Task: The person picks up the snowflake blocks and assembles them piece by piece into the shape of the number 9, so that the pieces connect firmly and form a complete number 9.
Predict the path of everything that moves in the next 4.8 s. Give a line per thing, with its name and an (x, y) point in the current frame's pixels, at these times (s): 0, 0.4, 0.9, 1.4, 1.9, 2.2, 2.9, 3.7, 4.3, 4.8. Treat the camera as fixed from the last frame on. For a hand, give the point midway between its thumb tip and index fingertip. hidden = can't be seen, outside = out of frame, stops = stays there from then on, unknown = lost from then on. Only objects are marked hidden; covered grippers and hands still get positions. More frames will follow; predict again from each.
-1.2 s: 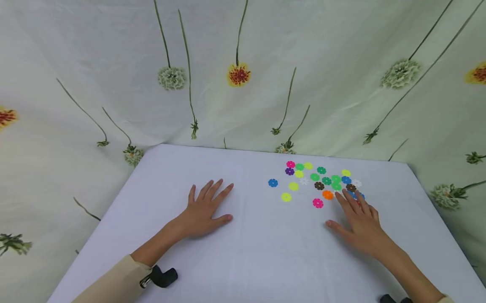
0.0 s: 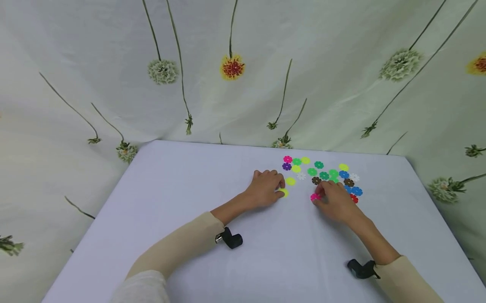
yellow snowflake block: (284, 193) (285, 193) (282, 192) (273, 194) (272, 198) (272, 200) (270, 204) (259, 207) stops
pink snowflake block: (315, 197) (314, 197) (308, 194) (291, 189) (279, 192) (279, 195) (277, 198) (265, 199) stops
yellow snowflake block: (291, 182) (291, 182) (291, 182) (291, 182) (291, 182) (291, 182) (291, 182) (290, 181) (288, 183) (283, 190)
left hand: (274, 191) (274, 191) (271, 190) (263, 192) (263, 193) (263, 196) (261, 199) (249, 201) stops
right hand: (304, 198) (304, 196) (299, 193) (283, 189) (271, 192) (271, 195) (273, 195) (282, 182) (282, 180) (275, 186)

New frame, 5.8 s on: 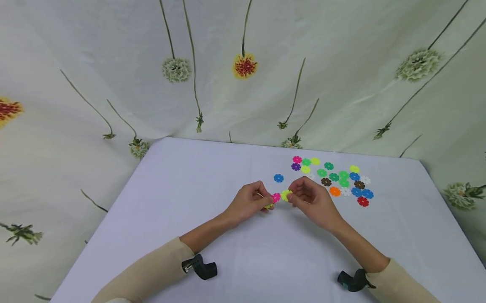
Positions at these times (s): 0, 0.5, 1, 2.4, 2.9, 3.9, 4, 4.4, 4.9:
yellow snowflake block: (268, 205) hidden hidden (270, 216) (261, 214) stops
pink snowflake block: (276, 198) (277, 197) (279, 197) (276, 209) (265, 206) stops
yellow snowflake block: (286, 195) (286, 195) (287, 196) (281, 202) (270, 200) (266, 198) (266, 198) (269, 198) (271, 199)
blue snowflake block: (279, 178) (279, 178) (279, 178) (279, 178) (279, 178) (281, 178) (283, 179) (282, 190) (279, 196)
left hand: (261, 199) (266, 196) (267, 194) (265, 203) (254, 201) (251, 201) (250, 201) (252, 200) (254, 201)
right hand: (279, 193) (279, 195) (279, 196) (273, 202) (271, 183) (272, 177) (273, 177) (274, 186) (271, 192)

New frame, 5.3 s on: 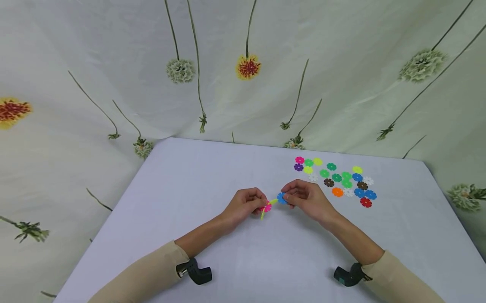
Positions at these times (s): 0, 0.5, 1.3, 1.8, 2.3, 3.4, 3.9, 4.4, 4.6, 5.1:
yellow snowflake block: (263, 215) (266, 215) (278, 224) (280, 229) (273, 230) (271, 230) (273, 230) (277, 231) stops
pink snowflake block: (267, 207) (270, 208) (276, 215) (277, 220) (270, 221) (268, 221) (269, 221) (273, 222) stops
yellow snowflake block: (273, 201) (275, 202) (280, 206) (280, 211) (274, 211) (271, 211) (272, 212) (275, 212) stops
blue snowflake block: (282, 198) (282, 200) (286, 200) (285, 205) (279, 205) (276, 205) (276, 204) (279, 205) (281, 207) (281, 208)
purple snowflake block: (298, 167) (298, 167) (298, 167) (298, 167) (298, 167) (297, 169) (291, 186) (289, 199) (287, 202) (285, 203)
left hand: (257, 202) (260, 203) (270, 198) (273, 201) (267, 202) (263, 202) (265, 201) (267, 201) stops
right hand: (274, 194) (273, 195) (278, 192) (277, 195) (290, 173) (291, 166) (285, 184) (283, 197) (281, 201) (279, 203)

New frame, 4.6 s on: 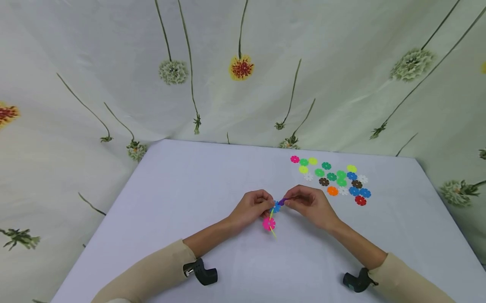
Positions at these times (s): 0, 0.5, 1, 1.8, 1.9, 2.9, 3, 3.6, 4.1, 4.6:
purple snowflake block: (282, 202) (280, 203) (282, 206) (272, 203) (272, 203) (274, 206) (274, 206) (276, 204) (278, 205) (279, 208)
pink snowflake block: (295, 159) (295, 159) (295, 159) (295, 159) (295, 159) (293, 158) (293, 160) (289, 191) (286, 200) (286, 204)
left hand: (264, 203) (266, 204) (267, 208) (256, 207) (256, 207) (257, 210) (257, 210) (259, 207) (260, 208) (264, 210)
right hand: (276, 201) (275, 203) (275, 205) (285, 170) (285, 168) (287, 157) (287, 158) (281, 187) (279, 196) (279, 201)

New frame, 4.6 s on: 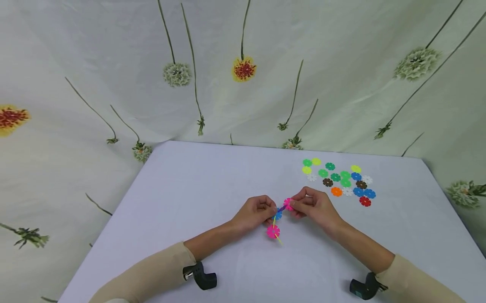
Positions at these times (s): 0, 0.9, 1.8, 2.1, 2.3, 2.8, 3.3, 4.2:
yellow snowflake block: (279, 241) (291, 250) (285, 248) (284, 249) (285, 249) (286, 249) (289, 249) (292, 250)
pink snowflake block: (273, 231) (283, 242) (275, 242) (275, 243) (276, 243) (277, 243) (280, 243) (284, 245)
yellow snowflake block: (274, 221) (280, 233) (272, 233) (271, 234) (272, 234) (273, 234) (276, 234) (279, 236)
blue snowflake block: (278, 215) (278, 223) (269, 224) (269, 225) (269, 224) (270, 225) (272, 225) (276, 226)
purple snowflake block: (282, 209) (282, 215) (271, 215) (271, 216) (271, 216) (272, 216) (274, 216) (277, 218)
pink snowflake block: (289, 205) (288, 208) (276, 207) (276, 207) (276, 208) (276, 208) (280, 208) (282, 210)
white snowflake block: (312, 177) (312, 177) (312, 177) (313, 176) (313, 176) (310, 176) (299, 192) (288, 205)
left hand: (266, 211) (275, 206) (264, 205) (264, 207) (264, 207) (265, 207) (267, 207) (271, 208)
right hand: (282, 202) (280, 205) (300, 177) (304, 177) (305, 177) (303, 176) (292, 191) (281, 207)

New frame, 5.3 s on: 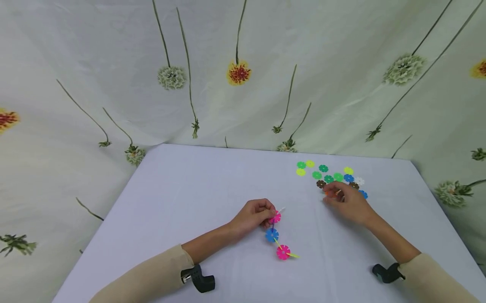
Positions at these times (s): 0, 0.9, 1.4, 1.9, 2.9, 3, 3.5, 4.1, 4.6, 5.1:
yellow snowflake block: (293, 255) (293, 254) (294, 255) (293, 257) (294, 258) (294, 256) (294, 259) (309, 254) (303, 254) (296, 252)
pink snowflake block: (283, 252) (283, 250) (284, 251) (283, 253) (284, 253) (284, 252) (284, 255) (300, 255) (292, 256) (286, 254)
yellow snowflake block: (277, 243) (277, 242) (277, 243) (277, 244) (278, 244) (278, 244) (279, 245) (292, 252) (284, 253) (278, 250)
blue snowflake block: (272, 235) (271, 234) (272, 234) (272, 236) (273, 236) (273, 235) (274, 237) (285, 246) (277, 248) (270, 246)
purple snowflake block: (273, 226) (272, 225) (273, 225) (273, 227) (274, 226) (274, 226) (275, 228) (282, 237) (274, 239) (267, 237)
pink snowflake block: (276, 217) (275, 216) (276, 217) (276, 218) (278, 219) (278, 218) (279, 219) (280, 227) (271, 230) (264, 228)
white snowflake block: (281, 210) (281, 209) (282, 209) (282, 211) (282, 212) (282, 212) (284, 212) (284, 219) (273, 220) (267, 219)
orange snowflake block: hidden (329, 192) (314, 196) (295, 205) (290, 208) (290, 207) (290, 209) (287, 211) (277, 213) (271, 212)
left hand: (266, 214) (266, 213) (266, 213) (266, 214) (267, 215) (268, 215) (269, 215) (275, 209) (266, 210) (260, 210)
right hand: (314, 195) (320, 191) (305, 192) (287, 200) (283, 206) (284, 206) (283, 207) (281, 204) (291, 180) (292, 172)

